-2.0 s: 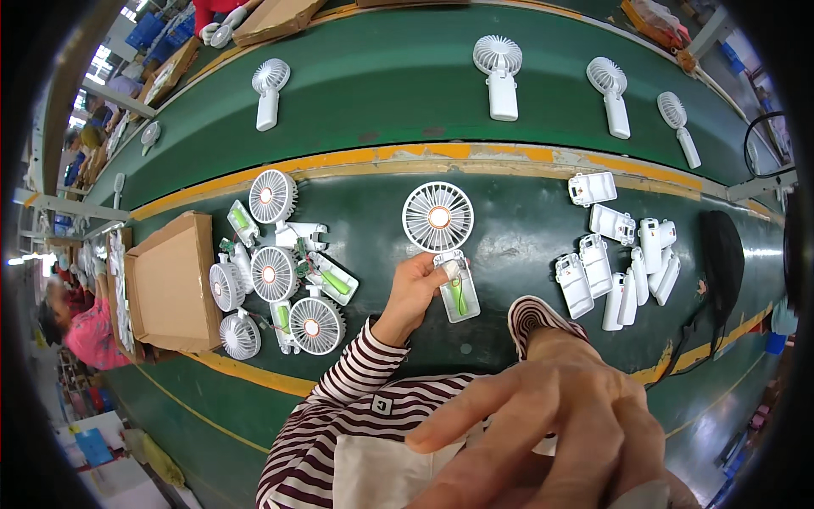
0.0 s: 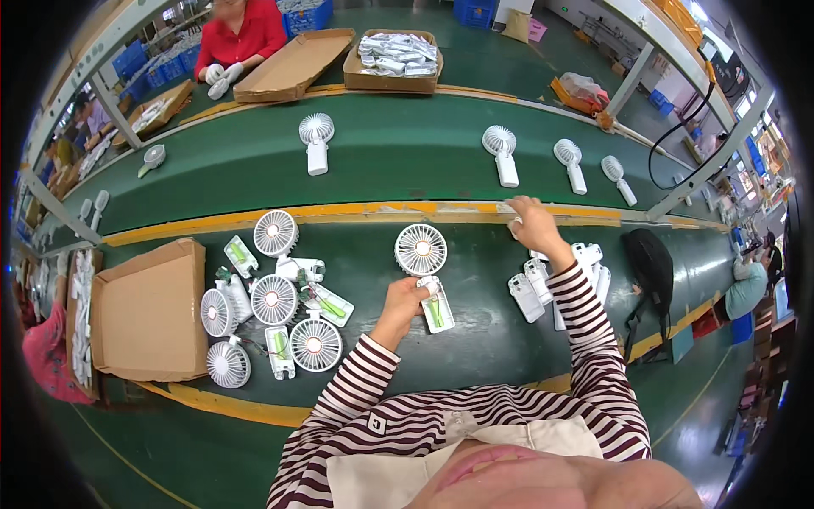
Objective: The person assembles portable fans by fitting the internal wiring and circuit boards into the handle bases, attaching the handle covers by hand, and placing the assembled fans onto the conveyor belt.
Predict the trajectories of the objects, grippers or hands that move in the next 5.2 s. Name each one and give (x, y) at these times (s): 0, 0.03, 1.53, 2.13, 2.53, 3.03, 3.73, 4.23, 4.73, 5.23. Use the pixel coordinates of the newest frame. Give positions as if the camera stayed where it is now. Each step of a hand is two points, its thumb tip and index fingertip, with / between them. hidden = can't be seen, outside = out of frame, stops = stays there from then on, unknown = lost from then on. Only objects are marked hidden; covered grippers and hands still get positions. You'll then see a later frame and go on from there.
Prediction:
white handheld fan with green battery: (426, 270) (428, 270) (420, 273) (420, 275) (417, 275) (418, 274) (423, 276) (424, 274) (422, 275) (431, 297)
white plastic handle cover: (518, 225) (522, 226) (444, 262) (445, 264) (442, 264) (442, 265) (446, 266) (448, 265) (461, 276) (469, 281)
left hand: (431, 288)/(437, 284) (433, 287)/(439, 283) (426, 291)/(432, 286) (426, 294)/(432, 288) (425, 293)/(431, 287) (426, 294)/(431, 287) (429, 293)/(435, 289) (433, 290)/(437, 285) (427, 288)/(433, 285) (438, 312)/(443, 309)
right hand: (509, 225)/(502, 206) (524, 224)/(516, 204) (458, 238)/(454, 230) (458, 239)/(455, 231) (457, 238)/(454, 231) (457, 239)/(452, 231) (457, 240)/(455, 233) (455, 241)/(455, 230) (469, 290)/(463, 261) (480, 303)/(485, 272)

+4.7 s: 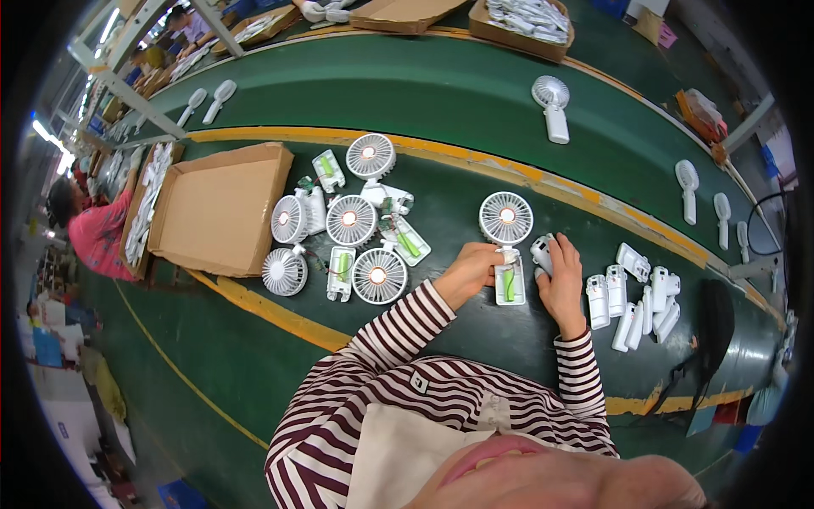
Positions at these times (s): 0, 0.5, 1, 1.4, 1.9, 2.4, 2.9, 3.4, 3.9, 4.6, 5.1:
white handheld fan with green battery: (507, 241) (509, 266) (509, 276) (509, 273) (513, 273) (512, 273) (512, 272) (505, 258) (507, 260) (507, 257) (507, 253)
white plastic handle cover: (544, 256) (551, 264) (556, 275) (530, 315) (513, 309) (513, 309) (513, 311) (513, 298) (512, 304) (516, 298) (510, 297)
left hand: (508, 255)/(515, 255) (510, 284)/(517, 283) (510, 291)/(517, 291) (501, 267)/(516, 280) (500, 264)/(518, 279) (504, 270)/(518, 283) (509, 276)/(518, 284) (511, 272)/(520, 267) (513, 277)/(520, 270) (518, 277)/(525, 267) (508, 269)/(514, 260)
right hand: (547, 273)/(552, 242) (553, 290)/(570, 261) (554, 295)/(571, 269) (527, 337)/(544, 308) (511, 327)/(528, 308) (509, 330)/(526, 305) (507, 328)/(524, 305) (509, 304)/(521, 291) (506, 305)/(504, 299) (510, 304)/(514, 300) (510, 293)/(503, 290)

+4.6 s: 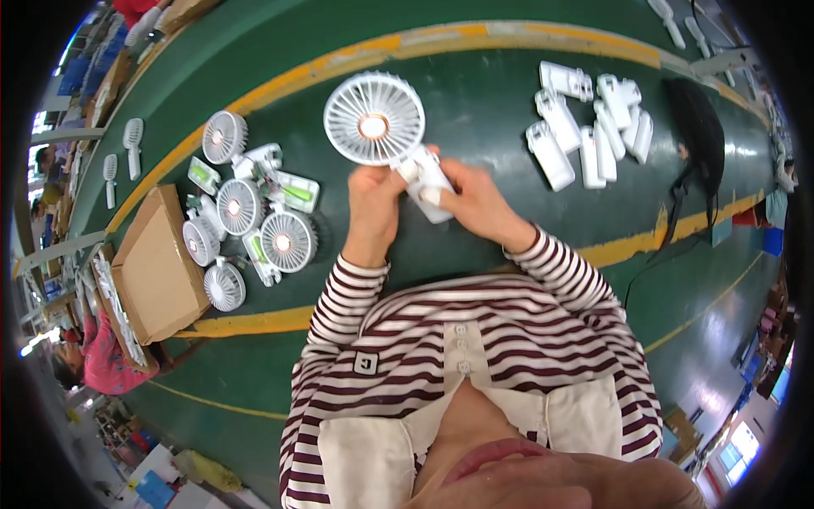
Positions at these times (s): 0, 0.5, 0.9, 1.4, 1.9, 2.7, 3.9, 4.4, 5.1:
white handheld fan with green battery: (392, 145) (391, 141) (397, 140) (402, 141) (407, 137) (405, 106) (443, 162) (457, 226) (405, 164)
white plastic handle cover: (429, 183) (423, 185) (432, 178) (435, 180) (439, 174) (434, 142) (448, 219) (460, 270) (431, 210)
left hand: (412, 161)/(419, 145) (401, 157)/(407, 142) (416, 155)/(427, 137) (420, 154)/(429, 139) (419, 149)/(431, 140) (425, 130)/(429, 109) (440, 227)/(466, 189) (459, 284)/(478, 250) (433, 215)/(420, 169)
right hand: (425, 193)/(434, 185) (418, 182)/(413, 181) (415, 194)/(421, 179) (417, 191)/(421, 182) (421, 184)/(421, 178) (425, 152)/(417, 143) (445, 98)/(431, 95) (445, 139)/(438, 161) (421, 209)/(425, 183)

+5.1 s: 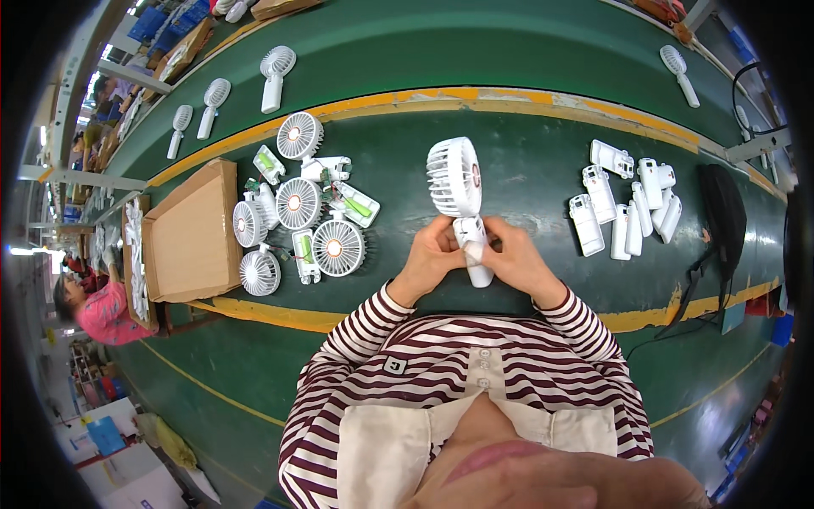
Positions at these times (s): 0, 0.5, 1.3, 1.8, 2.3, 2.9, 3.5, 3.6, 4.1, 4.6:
white handheld fan with green battery: (463, 206) (480, 215) (453, 199) (453, 209) stops
white plastic handle cover: (476, 252) (489, 257) (524, 208) (543, 199) stops
left hand: (478, 256)/(475, 213) (488, 265)/(488, 219) (465, 225)/(477, 209) (434, 215)/(458, 214) (440, 207)/(458, 217) (441, 214)/(457, 220) (447, 217)/(462, 220) (445, 217)/(462, 220) (456, 225)/(467, 226) (457, 230)/(466, 226)
right hand: (468, 248)/(475, 227) (477, 248)/(468, 227) (501, 201)/(531, 195) (481, 226)/(475, 217) (486, 221)/(476, 215) (487, 230)/(473, 220) (481, 229)/(471, 219) (482, 229)/(472, 219) (475, 238)/(475, 230) (473, 239)/(475, 233)

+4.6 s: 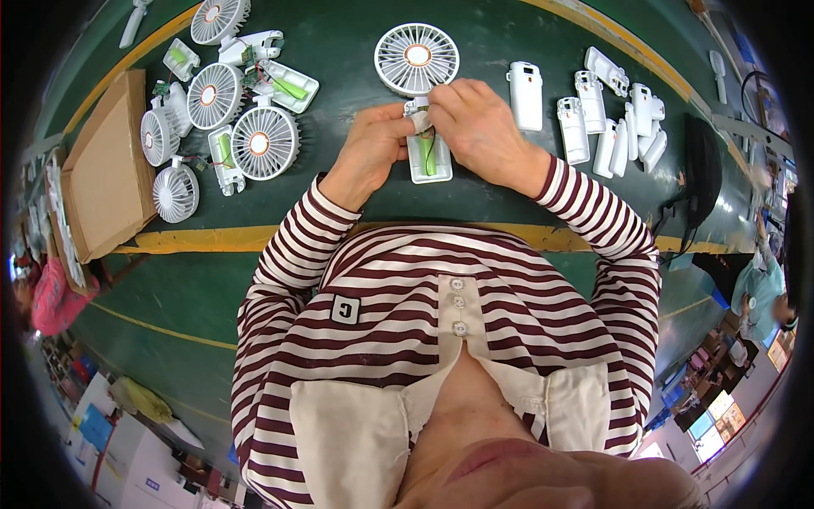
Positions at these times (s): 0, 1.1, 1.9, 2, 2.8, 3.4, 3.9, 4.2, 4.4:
white handheld fan with green battery: (421, 93) (426, 97) (427, 62) (426, 58) (420, 42) (422, 43) (419, 43) (410, 40) (409, 43)
left hand: (420, 117)/(431, 113) (424, 129)/(437, 119) (433, 76)/(441, 79) (432, 73)/(440, 76) (429, 65)/(440, 56) (431, 66)/(441, 57) (426, 68)/(435, 58) (413, 66)/(421, 54) (413, 65)/(421, 55)
right hand: (442, 129)/(444, 122) (449, 130)/(449, 121) (453, 85)/(452, 83) (452, 81)/(450, 79) (454, 31)/(451, 19) (454, 33)/(451, 21) (456, 38)/(450, 19) (448, 34)/(447, 15) (448, 37)/(449, 16)

